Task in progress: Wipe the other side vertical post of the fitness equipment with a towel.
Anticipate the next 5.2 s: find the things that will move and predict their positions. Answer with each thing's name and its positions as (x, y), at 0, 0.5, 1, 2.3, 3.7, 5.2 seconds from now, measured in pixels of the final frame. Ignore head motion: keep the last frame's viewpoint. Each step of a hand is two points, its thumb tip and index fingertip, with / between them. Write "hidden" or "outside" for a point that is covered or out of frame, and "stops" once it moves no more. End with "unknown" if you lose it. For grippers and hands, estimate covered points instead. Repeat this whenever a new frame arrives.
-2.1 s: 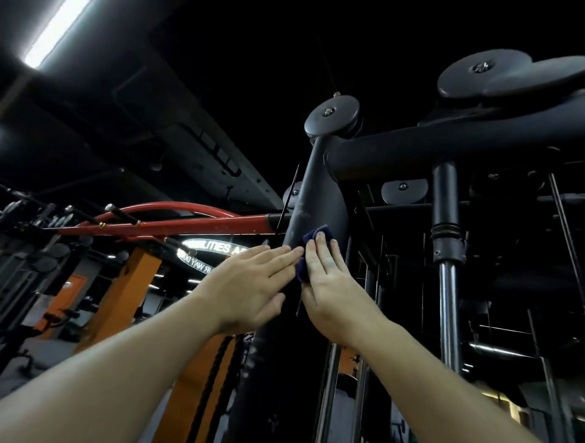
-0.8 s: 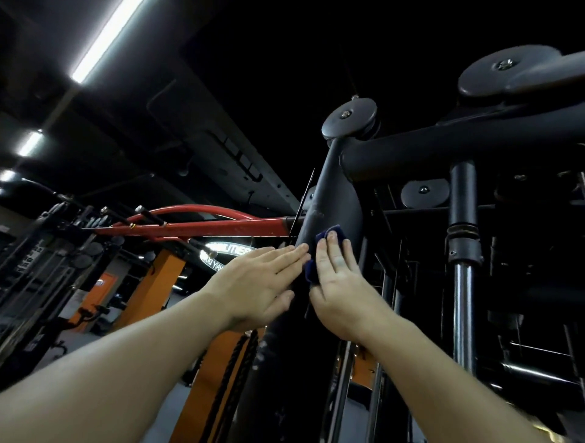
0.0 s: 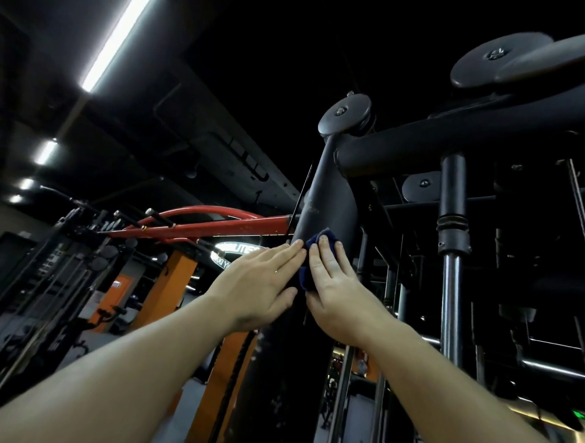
dark blue towel: (314, 242) (314, 241) (308, 233) (299, 200) (295, 214) (301, 241)
left hand: (296, 287)/(303, 243) (291, 288)/(302, 245) (285, 282)/(300, 246) (276, 258)/(288, 224) (273, 266)/(288, 230) (275, 291)/(289, 250)
right hand: (305, 286)/(313, 241) (303, 286)/(312, 241) (308, 272)/(309, 228) (299, 222)/(301, 197) (307, 234)/(300, 214) (314, 284)/(300, 243)

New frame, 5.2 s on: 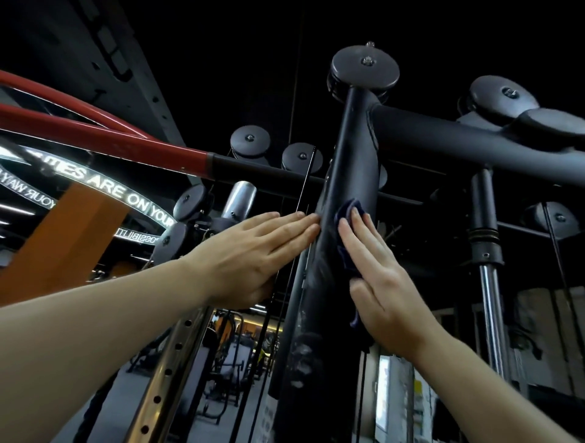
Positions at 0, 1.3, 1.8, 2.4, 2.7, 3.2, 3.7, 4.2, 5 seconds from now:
dark blue towel: (345, 217) (324, 246) (345, 260) (353, 302) (363, 272) (342, 281) (309, 302) (332, 319) (321, 369)
left hand: (273, 272)/(312, 223) (267, 287)/(301, 235) (264, 277)/(317, 242) (267, 288)/(316, 268) (272, 292)/(319, 271) (267, 295)/(314, 277) (260, 295)/(308, 267) (244, 346)/(298, 300) (244, 373)/(300, 316)
right hand: (355, 275)/(342, 219) (342, 312)/(320, 257) (354, 313)/(346, 267) (349, 360)/(349, 309) (359, 323)/(362, 278) (340, 347)/(338, 291) (328, 367)/(304, 323) (322, 399)/(331, 329) outside/(314, 388)

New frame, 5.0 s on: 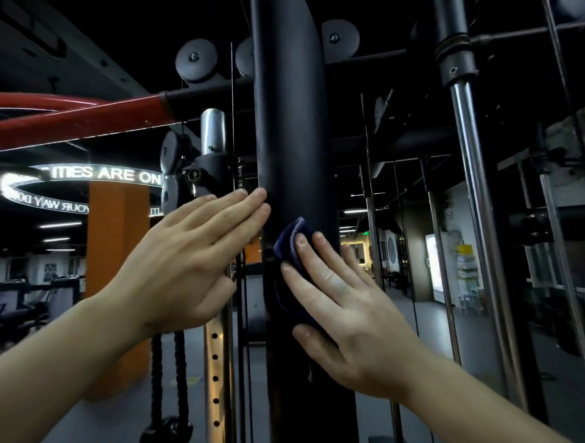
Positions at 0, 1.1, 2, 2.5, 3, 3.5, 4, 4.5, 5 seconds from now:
dark blue towel: (291, 242) (318, 266) (324, 316) (321, 348) (314, 378) (310, 377) (281, 321) (267, 317) (313, 416)
left hand: (225, 265)/(262, 206) (236, 297)/(279, 246) (275, 386)/(286, 318) (266, 440)/(280, 367) outside/(276, 392) outside/(279, 407) outside/(277, 415) outside/(268, 405) outside/(278, 431)
right hand: (297, 314)/(290, 258) (319, 337)/(317, 280) (316, 394)/(319, 329) (318, 429)/(316, 365) outside/(303, 399) outside/(304, 393) (304, 392)/(281, 343) (298, 377)/(273, 334) outside/(303, 437)

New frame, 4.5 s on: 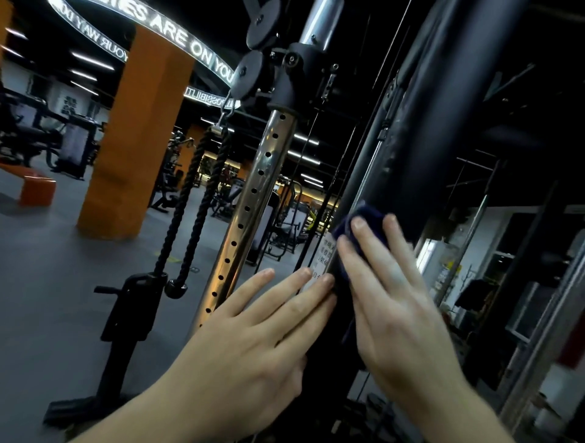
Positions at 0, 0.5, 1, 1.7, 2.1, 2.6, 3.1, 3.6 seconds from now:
dark blue towel: (352, 222) (353, 317) (338, 339) (325, 373) (319, 385) (307, 377) (297, 413) outside
left hand: (295, 351)/(321, 291) (289, 368)/(322, 313) (290, 377)/(317, 320) (271, 411)/(304, 365) (246, 406)/(285, 371) (242, 421)/(279, 375) (232, 433)/(273, 384) outside/(265, 418)
right hand: (359, 282)/(352, 239) (336, 373)/(342, 326) (328, 397)/(334, 355) (311, 432)/(322, 391) (308, 439)/(306, 394) outside/(298, 395) outside/(290, 431) outside

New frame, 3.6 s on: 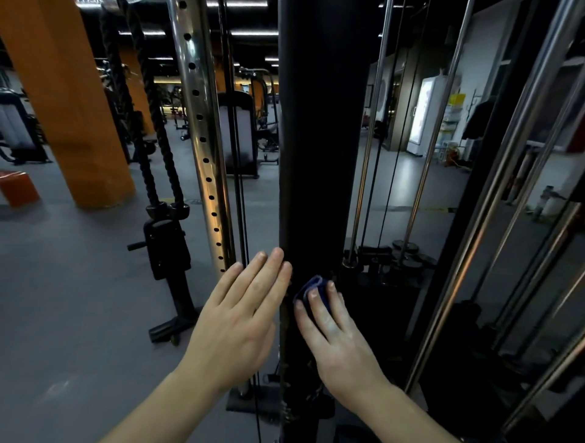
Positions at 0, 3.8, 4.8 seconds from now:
dark blue towel: (309, 289) hidden (315, 352)

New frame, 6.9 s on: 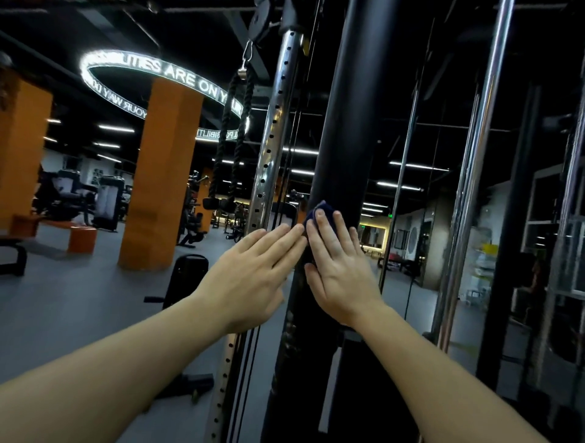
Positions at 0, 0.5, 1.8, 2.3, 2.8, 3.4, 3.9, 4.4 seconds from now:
dark blue towel: (322, 211) (322, 226) (311, 308) (308, 309) (310, 308) (309, 312) (307, 285) (300, 306)
left hand: (282, 282)/(299, 234) (276, 324)/(297, 281) (280, 393)/(296, 333) (269, 387)/(292, 334) (278, 396)/(294, 335) (283, 394)/(295, 336) (276, 401)/(288, 346) (271, 413)/(282, 361)
right hand: (309, 262)/(313, 222) (315, 283)/(316, 234) (304, 367)/(300, 312) (316, 375)/(304, 322) (319, 374)/(302, 320) (317, 376)/(303, 324) (305, 343)/(299, 298) (304, 367)/(292, 320)

